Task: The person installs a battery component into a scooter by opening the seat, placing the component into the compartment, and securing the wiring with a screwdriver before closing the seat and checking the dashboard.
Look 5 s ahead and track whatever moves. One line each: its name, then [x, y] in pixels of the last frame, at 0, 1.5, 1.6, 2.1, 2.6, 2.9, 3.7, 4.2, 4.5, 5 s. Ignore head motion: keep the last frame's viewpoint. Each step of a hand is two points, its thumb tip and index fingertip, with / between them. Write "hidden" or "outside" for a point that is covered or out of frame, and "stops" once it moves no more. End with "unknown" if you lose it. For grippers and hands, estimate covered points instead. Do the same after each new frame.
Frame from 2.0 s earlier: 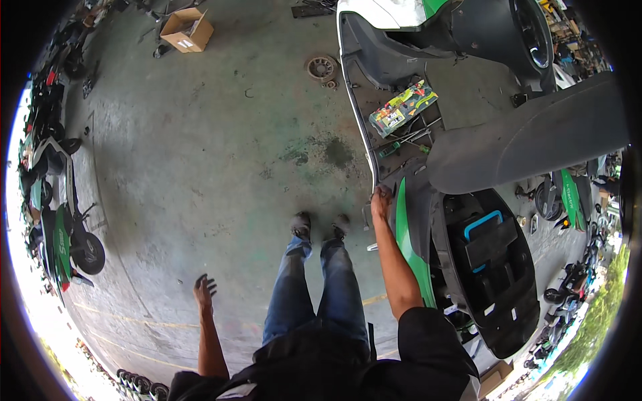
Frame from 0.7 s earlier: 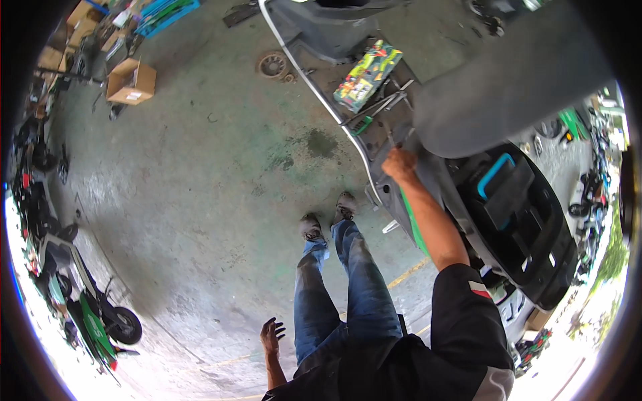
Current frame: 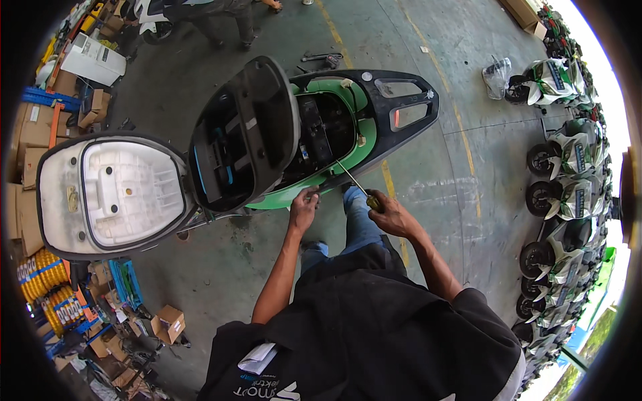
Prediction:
screwdriver with black and yellow handle: [361, 187] [332, 161] [331, 160] [337, 161] [335, 163] [334, 160] [339, 164] [330, 162] stops
left hand: [313, 196]/[315, 188] [327, 125]/[318, 124] [327, 124]/[318, 123] [336, 123]/[327, 117] [323, 126]/[318, 126] [312, 128]/[312, 131] [328, 133]/[322, 133] [325, 130]/[320, 132] [326, 130]/[323, 132] [313, 129]/[306, 132]
right hand: [371, 214]/[369, 196] [332, 170]/[339, 161] [332, 168]/[338, 160] [333, 169]/[340, 160] [332, 168]/[339, 159] [327, 168]/[333, 156] [331, 171]/[339, 161] [327, 169]/[336, 160] [330, 169]/[338, 159] [327, 168]/[332, 161]

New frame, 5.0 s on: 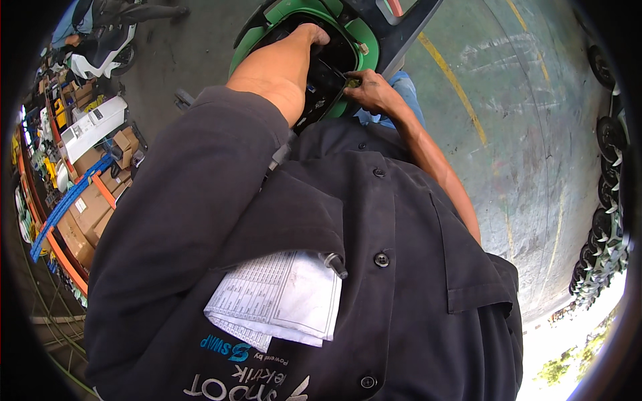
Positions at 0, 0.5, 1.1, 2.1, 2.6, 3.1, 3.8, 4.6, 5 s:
screwdriver with black and yellow handle: [345, 79] [368, 71] [366, 76] [348, 71] [350, 70] [364, 72] [408, 62] [325, 7] [340, 5]
black cable with white connectors: hidden hidden hidden hidden hidden hidden hidden [333, 22] [333, 5]
left hand: [323, 43]/[318, 48] [318, 35]/[314, 38] [316, 42]/[309, 46] [318, 46]/[314, 52] [316, 42]/[309, 40] [316, 40]/[309, 38] [315, 41]/[308, 37] [321, 36]/[308, 31] [331, 34]/[323, 27]
right hand: [349, 93]/[353, 78] [373, 87]/[376, 69] [371, 89]/[369, 77] [351, 81]/[353, 72] [357, 82]/[356, 72] [378, 89]/[373, 73] [418, 89]/[418, 74] [333, 17]/[337, 10] [323, 9]/[329, 2]

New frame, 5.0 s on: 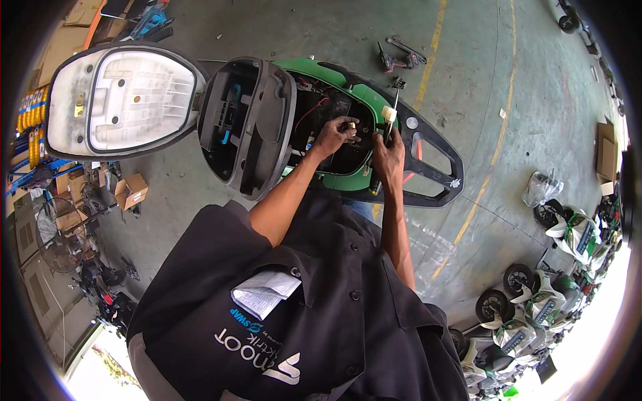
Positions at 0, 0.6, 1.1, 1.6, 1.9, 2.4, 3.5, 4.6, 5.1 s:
screwdriver with black and yellow handle: [386, 140] [377, 179] [366, 173] [361, 172] [368, 160] [368, 158] [359, 154] [360, 169] [369, 147]
black cable with white connectors: [384, 135] [365, 186] [350, 181] [350, 171] [357, 154] [356, 153] [350, 149] [356, 144] [363, 130]
left hand: [356, 134]/[358, 124] [357, 127]/[364, 123] [360, 144]/[358, 142] [353, 140]/[359, 132] [343, 137]/[356, 118] [342, 139]/[356, 123] [343, 145]/[355, 128] [356, 120]/[355, 106] [339, 111]/[329, 105]
right hand: [378, 132]/[385, 128] [383, 155]/[373, 159] [364, 151]/[360, 163] [365, 142]/[353, 153] [353, 149]/[356, 150] [354, 145]/[358, 146] [348, 140]/[346, 148] [349, 160]/[353, 171] [364, 138]/[363, 140]

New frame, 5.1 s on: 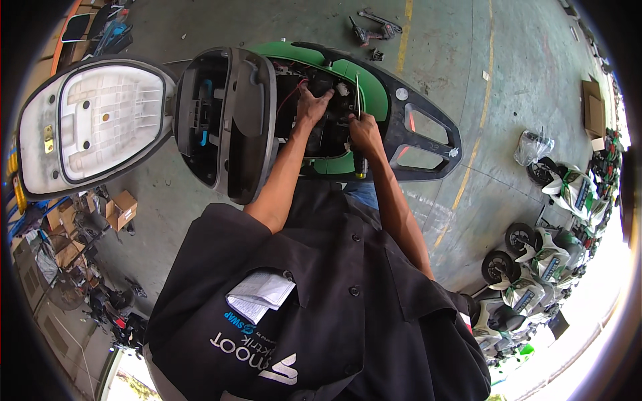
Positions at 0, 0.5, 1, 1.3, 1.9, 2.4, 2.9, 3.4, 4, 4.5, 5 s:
screwdriver with black and yellow handle: [359, 125] [344, 131] [364, 135] [358, 139] [353, 147] [343, 141] [351, 141] [343, 133] [340, 118] [342, 120] [340, 125]
black cable with white connectors: [350, 108] [345, 114] [353, 120] [349, 124] [348, 125] [334, 128] [338, 130] [333, 133] [342, 116] [338, 118] [329, 123]
left hand: [322, 91]/[310, 86] [302, 102]/[305, 99] [319, 100]/[319, 94] [312, 93]/[314, 92] [311, 72]/[318, 91] [310, 69]/[321, 83] [310, 74]/[320, 73] [307, 80]/[320, 78] [315, 68]/[321, 75] [279, 74]/[300, 89] [313, 71]/[315, 71]
right hand: [352, 116]/[352, 118] [344, 133]/[347, 114] [355, 124]/[354, 121] [353, 131]/[357, 116] [352, 117]/[341, 106] [332, 120]/[314, 114] [344, 122]/[343, 113] [339, 130]/[340, 111] [339, 120]/[346, 101] [336, 118]/[359, 102] [328, 115]/[335, 100]

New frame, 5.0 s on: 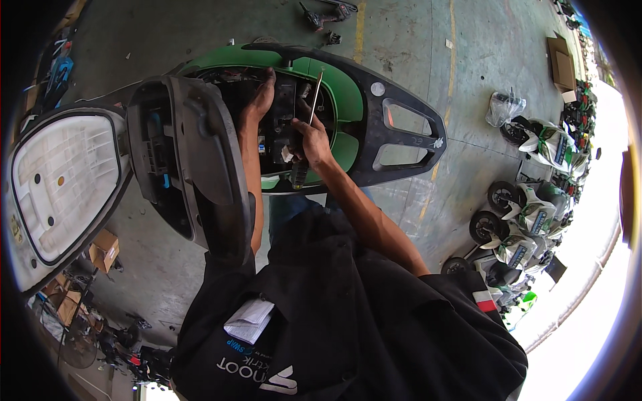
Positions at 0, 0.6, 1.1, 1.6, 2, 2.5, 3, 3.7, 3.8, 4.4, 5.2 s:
screwdriver with black and yellow handle: [309, 130] [320, 135] [302, 117] [314, 105] [301, 102] [294, 113] [311, 108] [311, 111] [313, 111] [315, 124] [316, 92]
black cable with white connectors: [297, 130] [303, 132] [297, 122] [306, 114] [293, 112] [286, 122] [300, 119] [298, 120] [299, 120] [308, 132] [300, 116]
left hand: [268, 72]/[269, 70] [271, 74]/[275, 72] [278, 76]/[274, 69] [274, 93]/[277, 85] [265, 97]/[268, 90] [265, 97]/[269, 88] [271, 94]/[274, 85] [261, 101]/[263, 94] [262, 100]/[264, 93] [266, 107]/[269, 100] [307, 131]/[293, 120]
right hand: [294, 123]/[298, 102] [305, 127]/[304, 111] [294, 111]/[294, 104] [300, 103]/[299, 106] [295, 105]/[297, 108] [299, 112]/[297, 113] [300, 105]/[298, 110] [297, 105]/[295, 113] [298, 103]/[297, 110] [306, 122]/[322, 102] [300, 97]/[302, 99]

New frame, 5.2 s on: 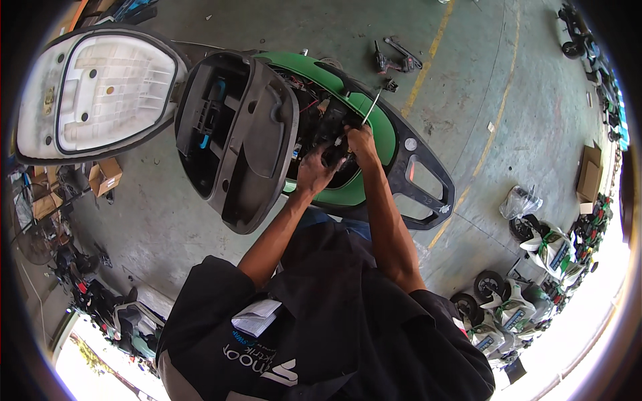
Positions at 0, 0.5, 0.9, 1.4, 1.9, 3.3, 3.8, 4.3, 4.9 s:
screwdriver with black and yellow handle: [360, 128] [360, 120] [342, 121] [344, 121] [348, 120] [342, 131] [343, 137] [339, 132] [338, 124]
black cable with white connectors: [339, 142] [337, 141] [334, 143] [337, 146] [328, 136] hidden hidden hidden hidden
left hand: [340, 157]/[332, 143] [339, 148]/[335, 142] [341, 142]/[336, 137] [338, 157]/[340, 151] [314, 141]/[305, 137] [327, 153]/[310, 128] [327, 152]/[314, 125] [307, 150]/[296, 137] [325, 160]/[333, 144]
right hand: [346, 127]/[346, 129] [347, 124]/[351, 125] [344, 135]/[344, 126] [342, 133]/[344, 129] [343, 135]/[345, 127] [353, 138]/[346, 134] [353, 141]/[343, 132] [352, 136]/[346, 134] [347, 131]/[348, 125]

